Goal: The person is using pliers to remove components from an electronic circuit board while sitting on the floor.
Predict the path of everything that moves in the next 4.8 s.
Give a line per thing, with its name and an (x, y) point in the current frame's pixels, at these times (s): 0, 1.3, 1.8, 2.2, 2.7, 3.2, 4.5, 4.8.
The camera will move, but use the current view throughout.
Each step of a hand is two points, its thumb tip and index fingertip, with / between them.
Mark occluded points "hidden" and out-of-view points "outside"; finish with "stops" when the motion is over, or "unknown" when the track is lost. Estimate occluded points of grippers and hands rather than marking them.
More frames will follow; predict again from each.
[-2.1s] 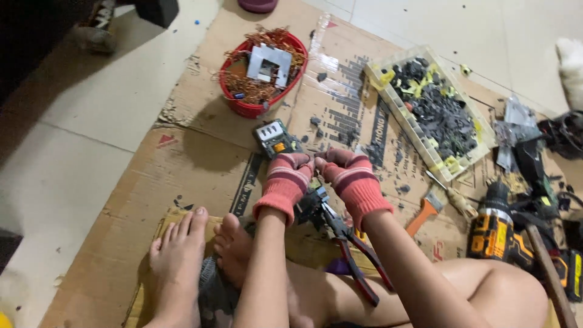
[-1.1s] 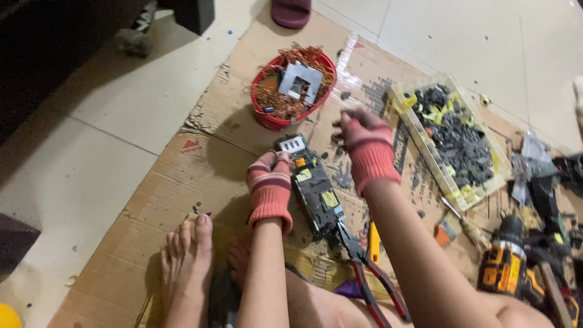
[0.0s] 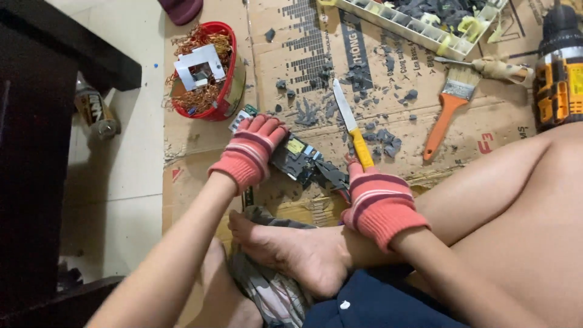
circuit board: (277, 146) (278, 178) (279, 186) (264, 194) stops
red and black pliers: (351, 191) (383, 142) stops
screwdriver with beige handle: (487, 67) (440, 98) (450, 113) (341, 196) (342, 195) (344, 196) (338, 184) (336, 184)
left hand: (258, 163)/(284, 132) (296, 195)/(286, 166) (293, 168)/(283, 155) (287, 156)/(281, 163) (288, 155)/(284, 162) (287, 156)/(283, 163) stops
right hand: (345, 213)/(355, 171) (429, 118)/(444, 105) (445, 123)/(458, 116) (341, 199)/(340, 187) (336, 195)/(342, 180) (337, 194)/(335, 184) (334, 179)/(328, 174) (327, 182)/(325, 176)

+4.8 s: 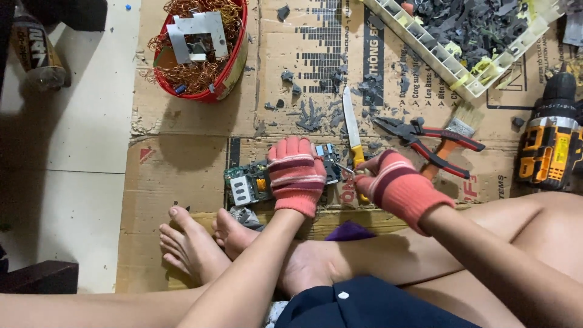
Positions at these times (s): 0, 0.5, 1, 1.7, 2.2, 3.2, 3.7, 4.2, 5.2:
screwdriver with beige handle: (363, 177) (350, 183) (365, 178) (368, 176) (343, 184) (361, 174) (343, 192) (366, 195) (357, 195)
right hand: (364, 188)/(359, 175) (355, 200)/(350, 189) (370, 183)/(363, 175) (370, 183)/(364, 170) (339, 186)/(346, 175) (354, 176)/(357, 165) (335, 189)/(344, 179) (358, 200)/(358, 185) (357, 190)/(353, 195)

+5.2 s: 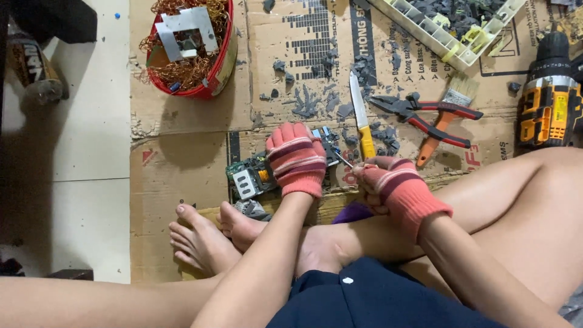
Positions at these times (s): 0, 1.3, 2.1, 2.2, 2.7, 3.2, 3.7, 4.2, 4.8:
screwdriver with beige handle: (359, 173) (356, 172) (375, 158) (391, 152) (378, 159) (370, 163) (369, 166) (366, 169) (369, 163)
right hand: (359, 168)/(355, 174) (348, 170)/(350, 163) (361, 162)/(365, 154) (381, 166)/(384, 150) (382, 172)/(375, 160) (375, 175)/(373, 164) (375, 178)/(374, 167) (366, 177)/(370, 168) (364, 173)/(365, 161)

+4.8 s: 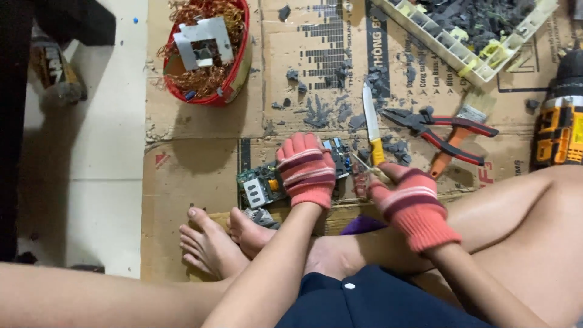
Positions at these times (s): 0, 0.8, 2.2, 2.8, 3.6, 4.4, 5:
circuit board: (294, 172) (292, 172) (302, 168) (297, 170) (286, 165) stops
red and black pliers: (435, 128) (435, 128) (446, 121) (396, 169) (375, 160) (391, 164) (372, 152)
screwdriver with beige handle: (377, 174) (380, 160) (407, 178) stops
left hand: (324, 142)/(315, 144) (325, 143)/(314, 143) (317, 154)/(303, 143) (331, 177)/(313, 141) (330, 159)/(297, 121) (328, 157)/(288, 122) (327, 161)/(291, 126)
right hand: (371, 183)/(372, 170) (375, 165)/(379, 155) (406, 164)/(404, 147) (407, 201)/(410, 188) (373, 206)/(391, 188) (402, 207)/(393, 191) (376, 199)/(386, 170)

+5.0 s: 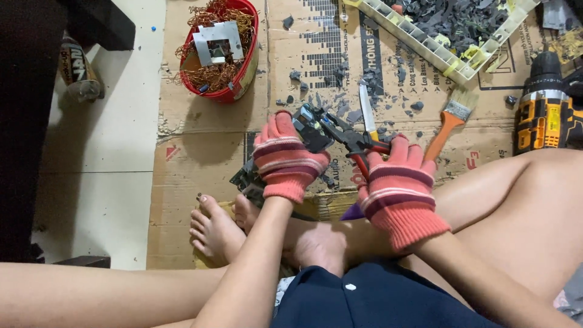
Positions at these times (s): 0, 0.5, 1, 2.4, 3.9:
circuit board: (282, 153) (280, 154) (281, 154) (268, 144) (282, 144)
red and black pliers: (363, 146) (352, 148) (364, 159) (461, 98) (362, 136)
left hand: (323, 150)/(290, 118) (321, 148)/(288, 118) (319, 147)/(286, 118) (304, 134)/(270, 114) (314, 146)/(289, 108)
right hand: (367, 185)/(376, 159) (359, 182)/(367, 180) (384, 180)/(380, 180) (449, 85)/(449, 82) (389, 172)/(359, 146)

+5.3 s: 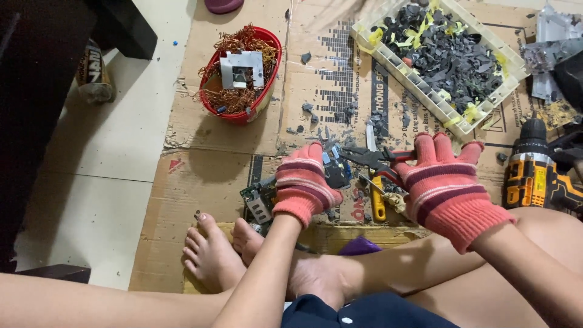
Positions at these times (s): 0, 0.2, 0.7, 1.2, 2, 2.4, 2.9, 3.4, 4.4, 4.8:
circuit board: (296, 180) (296, 181) (295, 181) (296, 180) (300, 176) (293, 168) (289, 156) (286, 155) (307, 180) (309, 178)
red and black pliers: (384, 163) (386, 164) (387, 163) (384, 166) (375, 166) (412, 174) (326, 101) (291, 85) (441, 168) (441, 168)
left hand: (336, 188)/(316, 151) (336, 189)/(317, 154) (336, 190)/(317, 152) (336, 185)/(312, 141) (340, 184)/(313, 142) (331, 165)/(298, 124) (321, 157)/(284, 123) (321, 152)/(283, 122) (346, 185)/(327, 152) (338, 157)/(325, 143)
right hand: (415, 195)/(409, 173) (418, 202)/(410, 174) (411, 183)/(410, 172) (399, 206)/(391, 177) (385, 187)/(393, 175) (419, 207)/(402, 189) (339, 132)/(331, 123) (305, 112)/(295, 100) (396, 218)/(405, 195) (395, 208)/(394, 188)

